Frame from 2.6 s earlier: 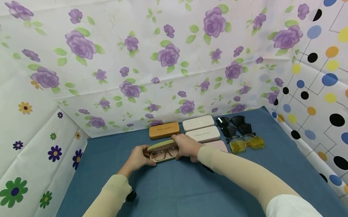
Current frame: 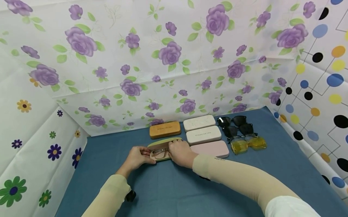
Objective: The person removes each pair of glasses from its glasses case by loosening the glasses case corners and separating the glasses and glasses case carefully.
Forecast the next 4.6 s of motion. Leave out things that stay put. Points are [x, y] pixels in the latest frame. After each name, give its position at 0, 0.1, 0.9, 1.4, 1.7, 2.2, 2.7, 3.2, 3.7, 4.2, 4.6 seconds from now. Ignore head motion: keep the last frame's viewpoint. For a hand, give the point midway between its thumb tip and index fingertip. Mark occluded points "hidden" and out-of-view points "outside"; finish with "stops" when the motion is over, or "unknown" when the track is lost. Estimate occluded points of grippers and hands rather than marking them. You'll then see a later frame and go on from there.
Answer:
clear-lens eyeglasses with brown arms: [165, 153] [165, 153] [163, 154] [163, 153] [163, 153] [162, 154] [161, 154] [163, 154] [166, 153] [178, 145] [194, 140]
right hand: [169, 150] [169, 150] [168, 152] [167, 152] [167, 151] [168, 155] [168, 155] [170, 153] [175, 153] [184, 145] [198, 142]

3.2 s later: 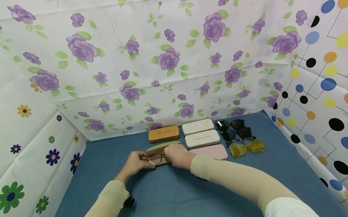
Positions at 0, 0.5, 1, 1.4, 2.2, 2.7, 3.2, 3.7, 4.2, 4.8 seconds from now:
clear-lens eyeglasses with brown arms: [162, 157] [165, 157] [177, 148] [193, 143] [243, 145] [252, 159] [251, 161] [252, 160] stops
right hand: [169, 157] [174, 157] [183, 149] [197, 145] [245, 146] [256, 159] [255, 160] [255, 159] [256, 157] [236, 143]

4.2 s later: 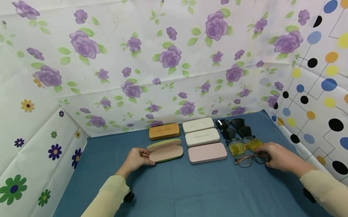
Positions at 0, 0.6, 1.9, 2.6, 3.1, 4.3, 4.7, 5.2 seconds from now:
left hand: [152, 157] [152, 156] [152, 156] [150, 139] [151, 142] [151, 146] stops
right hand: [255, 156] [236, 142] [172, 138] [170, 139] [170, 139] [170, 143] [168, 144] [169, 146]

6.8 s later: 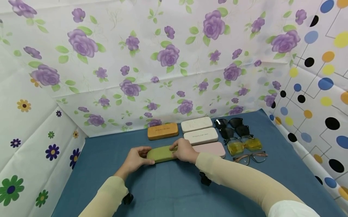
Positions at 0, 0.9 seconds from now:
green glasses case: [162, 154] [161, 145]
left hand: [152, 153] [153, 144]
right hand: [169, 152] [173, 144]

